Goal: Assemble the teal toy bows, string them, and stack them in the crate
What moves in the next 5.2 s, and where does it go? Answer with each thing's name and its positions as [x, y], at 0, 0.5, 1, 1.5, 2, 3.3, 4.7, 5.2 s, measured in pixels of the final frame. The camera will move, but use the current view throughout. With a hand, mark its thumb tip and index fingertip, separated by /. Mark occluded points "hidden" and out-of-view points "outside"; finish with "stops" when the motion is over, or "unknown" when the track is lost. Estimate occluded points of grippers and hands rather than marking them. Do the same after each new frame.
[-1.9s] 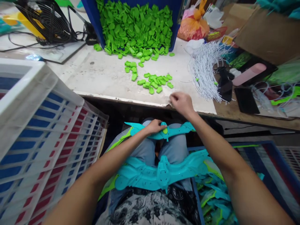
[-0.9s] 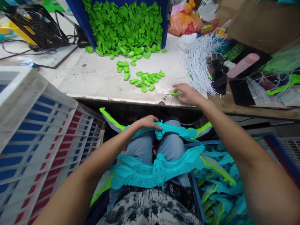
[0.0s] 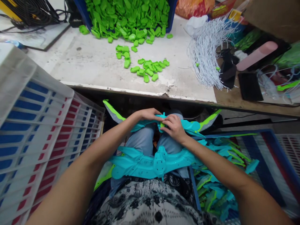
teal toy bow with green tips: [161, 122] [162, 122] [162, 118] [155, 120] [154, 120] [154, 120] [151, 124] [148, 129]
small green plastic cap: [162, 125] [162, 125] [161, 114] [157, 117] [157, 118] [155, 117] hidden hidden
white bow string: hidden hidden [212, 82] [221, 118] [224, 118] [165, 126] [140, 132] [135, 139]
left hand: [165, 120]/[163, 121] [165, 124]/[160, 122] [157, 122]/[164, 118] [168, 134]/[171, 131] [203, 135]/[207, 135] [109, 110]/[111, 115] [85, 115]/[90, 117] [83, 118]/[90, 118]
right hand: [161, 129]/[161, 124] [160, 128]/[163, 114] [214, 83]/[213, 81] [224, 139]/[222, 137] [222, 137]/[220, 138] [219, 136]/[224, 127] [153, 123]/[146, 117] [151, 124]/[145, 119]

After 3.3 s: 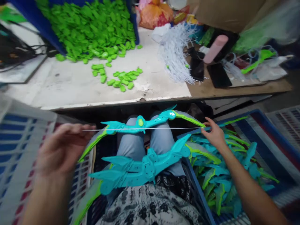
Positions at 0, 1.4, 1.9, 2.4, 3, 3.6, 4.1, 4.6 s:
teal toy bow with green tips: [141, 125] [130, 130] [127, 135] [104, 151] [104, 144] [121, 141] [114, 145] [110, 137]
white bow string: [143, 129] [116, 140] [110, 147] [101, 150] [97, 150] [116, 142] [63, 145] [96, 141]
left hand: [75, 126]/[78, 130] [61, 135]/[67, 136] [59, 138]/[67, 136] [49, 136]/[64, 129] [48, 142]/[59, 134] [67, 138]/[68, 138] [44, 130]/[51, 128] [57, 129]/[71, 129]
right hand: [202, 127]/[205, 117] [136, 128]/[130, 124] [134, 130]/[128, 126] unknown

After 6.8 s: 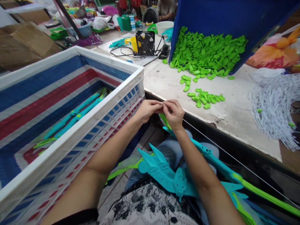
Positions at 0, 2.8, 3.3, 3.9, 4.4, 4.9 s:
teal toy bow with green tips: [204, 151] [79, 138] [82, 121] hidden hidden hidden
teal toy bow with green tips: [185, 178] hidden [187, 145] [184, 144] [187, 144] [193, 144]
teal toy bow with green tips: [180, 184] [180, 184] [180, 184] [185, 176] [177, 174] [177, 174]
small green plastic cap: hidden [78, 138] [82, 121] hidden hidden hidden
small green plastic cap: hidden hidden hidden [206, 105] [216, 130] [194, 146]
left hand: [164, 106]/[165, 105] [87, 149]/[86, 145] unknown

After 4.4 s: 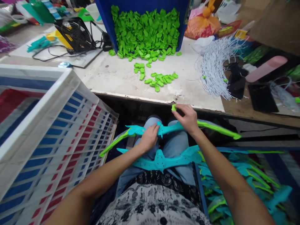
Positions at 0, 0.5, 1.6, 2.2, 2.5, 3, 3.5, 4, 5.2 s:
teal toy bow with green tips: [160, 129] [164, 128] [164, 133] [166, 133] [166, 132] [164, 133] [165, 133] [165, 132] [166, 128]
teal toy bow with green tips: [160, 161] [160, 161] [160, 161] [160, 161] [160, 161] [160, 161] [160, 161] [160, 161] [167, 151]
small green plastic cap: [174, 108] [164, 130] hidden hidden hidden hidden hidden hidden hidden
small green plastic cap: [157, 89] [157, 89] [157, 89] [165, 93] [167, 95] [165, 132] [165, 133] [166, 132] [166, 127]
left hand: [156, 136]/[160, 125] [164, 124]/[164, 124] [164, 143]/[169, 131] [167, 136]/[168, 125] [167, 128]/[166, 124] [169, 125]/[166, 129] [167, 129]/[166, 126] [166, 128]/[165, 125] [171, 149]/[168, 141]
right hand: [174, 110]/[174, 106] [166, 134]/[163, 130] [159, 93]/[161, 91] [167, 91]/[166, 89] [167, 99]/[166, 95] [166, 135]/[164, 131] [164, 137]/[166, 124] [163, 135]/[165, 124] [173, 91]/[177, 90]

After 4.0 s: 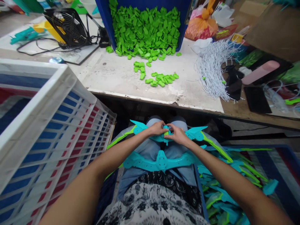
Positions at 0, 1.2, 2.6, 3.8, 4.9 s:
teal toy bow with green tips: [162, 162] [168, 152] stops
small green plastic cap: hidden [178, 92] [168, 152] hidden hidden
small green plastic cap: hidden [162, 88] [162, 88] [172, 93] [167, 157]
left hand: [168, 129]/[165, 126] [172, 151]/[169, 141] [171, 149]/[169, 145] [170, 152]/[164, 150] [170, 154]/[165, 150]
right hand: [164, 136]/[166, 125] [175, 91]/[179, 91] [169, 155]/[169, 142] [177, 96]/[172, 97] [166, 156]/[168, 142]

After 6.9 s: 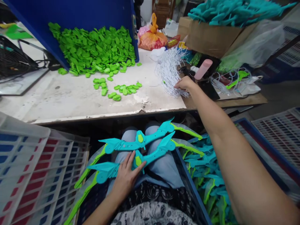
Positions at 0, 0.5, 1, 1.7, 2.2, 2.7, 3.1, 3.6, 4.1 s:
teal toy bow with green tips: [138, 162] [139, 166] [138, 163] [139, 163] [139, 161] [140, 164] [141, 169] stops
small green plastic cap: [138, 161] [138, 161] [138, 161] [139, 161] [139, 161] [140, 163] [143, 170] hidden hidden
white bow string: hidden [200, 129] [200, 132] [194, 134] [191, 170] [177, 172] stops
white bow string: hidden [197, 126] [196, 127] [190, 128] [189, 128] [191, 125] [190, 121] [177, 120] [174, 122]
left hand: [138, 169]/[146, 161] [153, 176]/[161, 165] [192, 165]/[193, 165] [200, 157]/[201, 160] [162, 175]/[157, 185] [128, 186]/[128, 182] [176, 158]/[174, 150] [190, 142]/[193, 143] [194, 144]/[196, 147]

